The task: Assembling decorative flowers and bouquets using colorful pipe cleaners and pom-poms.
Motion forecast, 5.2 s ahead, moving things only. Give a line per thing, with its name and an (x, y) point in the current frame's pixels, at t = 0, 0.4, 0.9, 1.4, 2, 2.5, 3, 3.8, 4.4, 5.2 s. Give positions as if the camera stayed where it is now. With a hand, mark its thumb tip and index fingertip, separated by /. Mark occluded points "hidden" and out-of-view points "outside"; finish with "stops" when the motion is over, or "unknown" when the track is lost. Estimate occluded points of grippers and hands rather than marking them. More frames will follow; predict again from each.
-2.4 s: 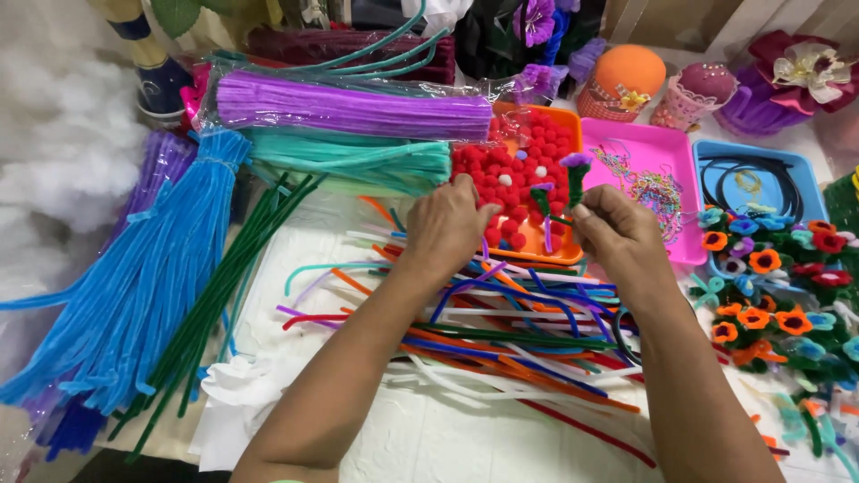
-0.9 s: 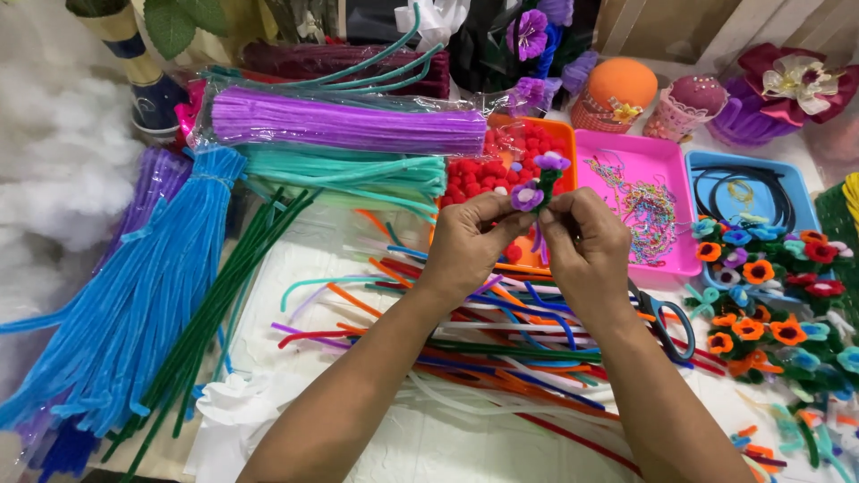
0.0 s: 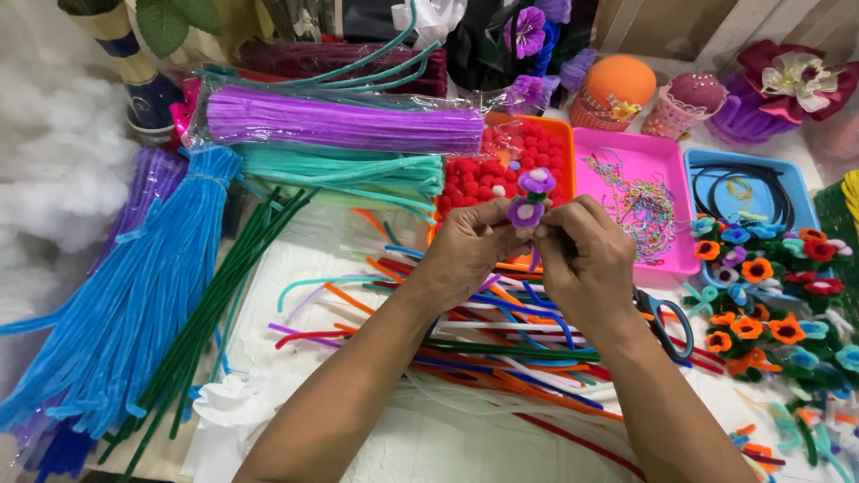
purple pipe cleaner flower with green stem: (538, 184) (504, 170) (507, 178) (504, 171) (524, 173) (537, 186) (542, 188) (541, 191) (540, 211) (533, 213)
purple pipe cleaner flower with green stem: (526, 213) (504, 201) (503, 209) (498, 203) (507, 200) (526, 212) (524, 213) (519, 211) (523, 234) (519, 239)
left hand: (533, 226)/(535, 210) (514, 218)/(516, 210) (519, 225)/(518, 216) (510, 221)/(519, 206) (515, 221)/(516, 214) (528, 230)/(529, 222) (533, 233)/(534, 221) (532, 224)/(541, 217) (533, 247)/(536, 227) (536, 256)/(541, 235)
right hand: (541, 222)/(538, 229) (547, 225)/(538, 225) (562, 232)/(544, 240) (561, 237)/(546, 253) (562, 245)/(548, 257) (551, 238)/(543, 242) (550, 230)/(542, 239) (550, 228)/(545, 243) (545, 240)/(540, 263) (549, 260)/(550, 274)

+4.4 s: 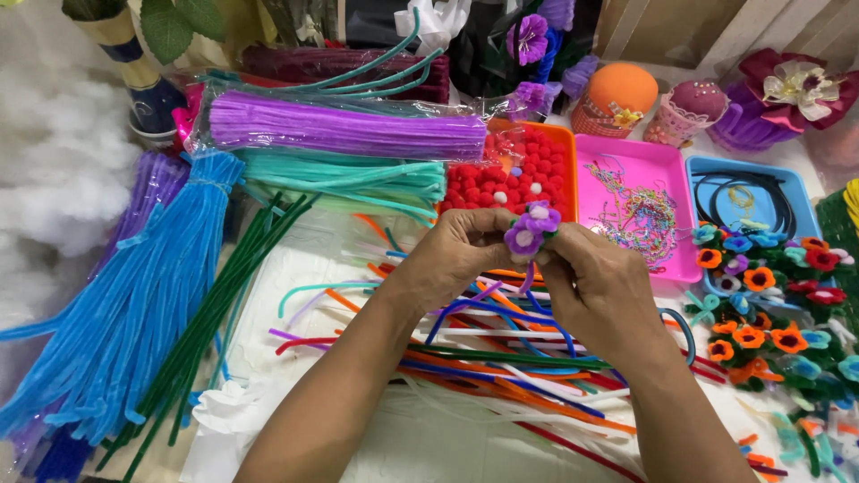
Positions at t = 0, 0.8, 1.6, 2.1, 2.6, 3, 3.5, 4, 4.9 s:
purple pipe cleaner flower with green stem: (541, 216) (534, 218) (514, 213) (503, 192) (502, 191) (518, 204) (507, 194) (528, 222) (510, 203)
purple pipe cleaner flower with green stem: (523, 239) (520, 243) (504, 234) (505, 213) (502, 215) (509, 226) (505, 218) (516, 234) (503, 226)
left hand: (534, 252)/(537, 232) (536, 261)/(542, 239) (524, 244)/(518, 238) (524, 222)/(520, 211) (528, 229)/(532, 210) (536, 247)/(525, 243) (526, 224)/(520, 218) (515, 233)/(524, 222) (531, 243)/(540, 211)
right hand: (546, 245)/(541, 267) (550, 265)/(550, 278) (554, 246)/(542, 254) (544, 248)/(525, 254) (508, 260)/(490, 270) (552, 237)/(537, 240) (557, 243)/(536, 251) (553, 246)/(536, 255) (540, 235)/(528, 238)

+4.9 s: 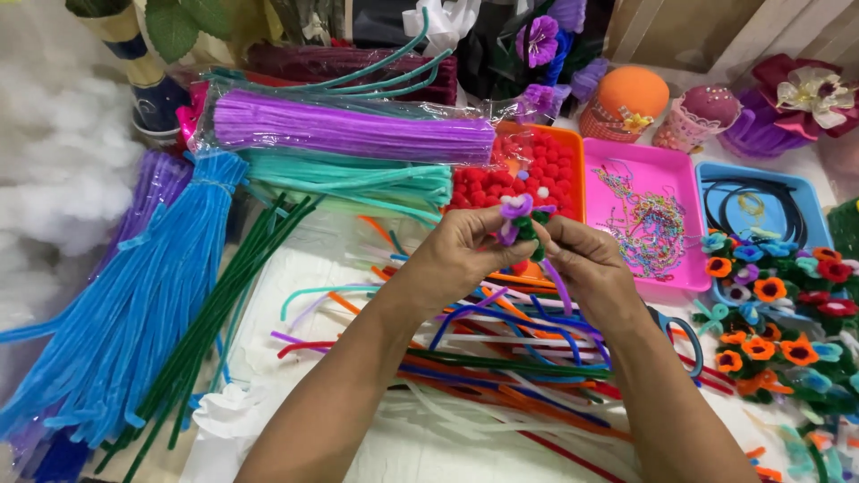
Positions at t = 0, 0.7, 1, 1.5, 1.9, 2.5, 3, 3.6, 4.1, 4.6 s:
purple pipe cleaner flower with green stem: (518, 209) (508, 202) (490, 186) (523, 213) (490, 191) (485, 189) (559, 212) (570, 211) (575, 202) (585, 221)
purple pipe cleaner flower with green stem: (511, 232) (503, 218) (495, 207) (502, 226) (488, 209) (476, 209) (525, 220) (538, 219) (539, 213) (547, 227)
left hand: (540, 251)/(550, 219) (524, 219)/(504, 217) (531, 213)/(528, 195) (519, 241)/(504, 236) (520, 209)/(515, 198) (502, 221)/(503, 195) (532, 249)/(531, 187) (541, 246)/(539, 234) (544, 234)/(546, 226) (548, 244)/(550, 235)
right hand: (548, 241)/(535, 245) (536, 242)/(520, 246) (522, 247)/(505, 258) (545, 239)/(532, 253) (530, 244)/(511, 250) (547, 229)/(531, 205) (552, 239)/(543, 218) (552, 227)/(548, 208) (581, 219)/(569, 182) (565, 229)/(558, 216)

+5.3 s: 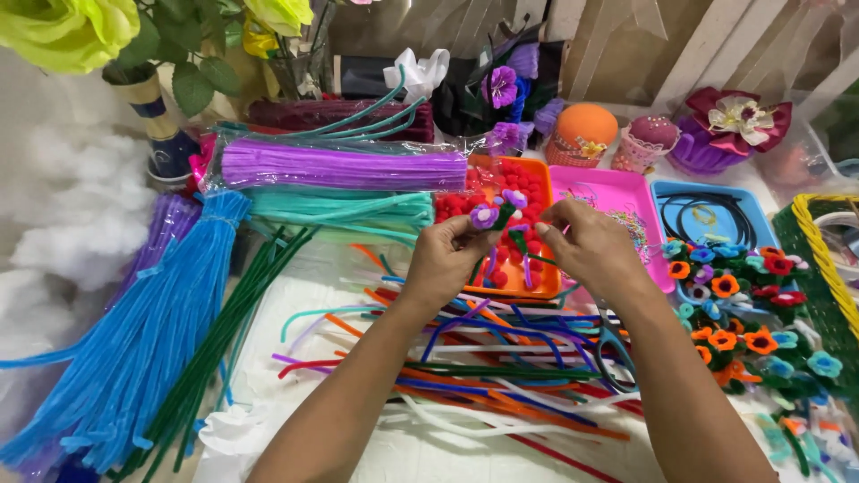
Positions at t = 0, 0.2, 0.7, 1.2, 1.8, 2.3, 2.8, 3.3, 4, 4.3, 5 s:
purple pipe cleaner flower with green stem: (511, 203) (494, 186) (497, 184) (528, 178) (537, 185) (542, 193) (537, 195) (551, 200) (537, 201) (537, 198) (495, 168)
purple pipe cleaner flower with green stem: (485, 216) (470, 204) (472, 203) (508, 204) (525, 216) (521, 226) (513, 222) (523, 219) (533, 226) (531, 220) (499, 192)
purple pipe cleaner flower with green stem: (518, 236) (518, 230) (535, 194) (545, 195) (558, 206) (557, 222) (553, 218) (557, 227) (550, 232) (550, 229) (521, 193)
left hand: (498, 236)/(498, 227) (494, 221)/(489, 213) (501, 224)/(495, 208) (534, 234)/(527, 225) (528, 241)/(527, 227) (533, 245)/(528, 233) (523, 233)/(520, 236) (525, 239)/(528, 227) (520, 249)/(524, 236) (526, 246)/(529, 241) (505, 219)/(505, 219)
right hand: (542, 231)/(546, 220) (525, 244)/(540, 243) (535, 222)/(533, 225) (541, 232)/(540, 231) (532, 231)/(530, 242) (537, 241)/(530, 251) (555, 232)/(553, 220) (551, 240)/(545, 223) (541, 248)/(543, 232) (546, 243)/(540, 224) (506, 259)/(497, 263)

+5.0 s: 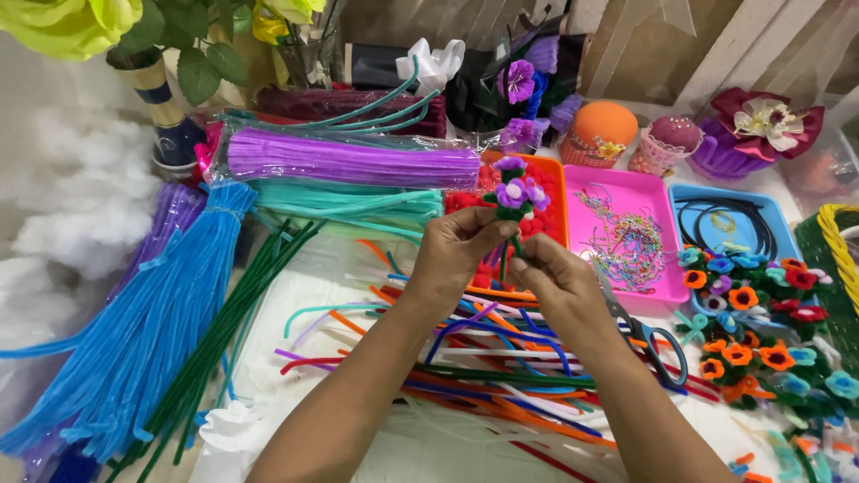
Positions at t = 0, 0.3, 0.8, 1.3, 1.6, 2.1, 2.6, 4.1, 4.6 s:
purple pipe cleaner flower with green stem: (510, 169) (523, 176) (525, 179) (564, 218) (591, 245) (552, 211) (571, 225) (573, 239) (583, 232)
purple pipe cleaner flower with green stem: (513, 195) (518, 203) (530, 208) (545, 222) (556, 231) (569, 228) hidden hidden hidden
purple pipe cleaner flower with green stem: (536, 196) (544, 207) (552, 217) (583, 244) (603, 262) hidden hidden hidden hidden
left hand: (518, 222)/(518, 223) (520, 238)/(523, 230) (515, 238)/(517, 230) (524, 268)/(522, 272) (555, 274)/(555, 269) (524, 236)/(531, 236) (537, 248)/(541, 238) (556, 267)/(546, 274) (551, 258)/(554, 257)
right hand: (517, 263)/(507, 267) (546, 256)/(535, 263) (549, 248)/(549, 259) (530, 268)/(536, 278) (575, 234)/(556, 247) (544, 267)/(539, 277) (568, 277)/(565, 279) (571, 265)/(575, 261) (584, 258)/(589, 255)

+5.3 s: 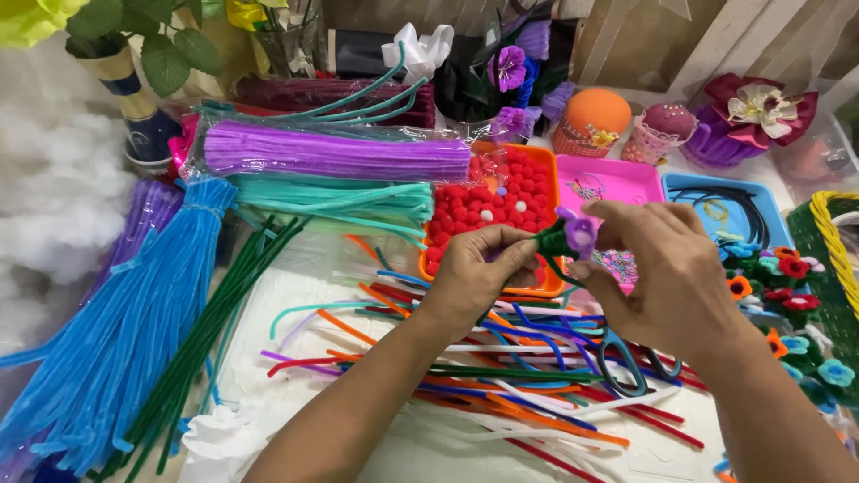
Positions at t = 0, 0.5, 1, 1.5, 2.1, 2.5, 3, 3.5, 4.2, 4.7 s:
purple pipe cleaner flower with green stem: (565, 219) (547, 201) hidden hidden hidden hidden hidden hidden (541, 218) (550, 216)
purple pipe cleaner flower with green stem: (580, 236) (524, 205) (554, 213) (554, 214) (548, 217) (542, 215) (536, 222) (531, 219) (527, 229) (519, 223)
purple pipe cleaner flower with green stem: hidden (568, 231) (572, 228) (576, 226) (580, 229) (572, 228) (563, 233) (564, 231) (560, 236) (537, 244)
left hand: (534, 246)/(539, 244) (521, 235)/(534, 237) (541, 256)/(544, 239) (535, 254)/(532, 255) (535, 256)/(534, 255) (533, 254)/(532, 253) (532, 257)/(534, 261) (527, 256)/(544, 244) (538, 264)/(545, 246) (527, 258)/(538, 263)
right hand: (575, 262)/(586, 210) (569, 250)/(571, 214) (572, 237)/(569, 224) (563, 232)/(578, 215) (562, 233)/(565, 248) (554, 229)/(559, 245) (543, 239)/(553, 250) (546, 236)/(554, 251) (544, 241)/(551, 253) (572, 234)/(560, 198)

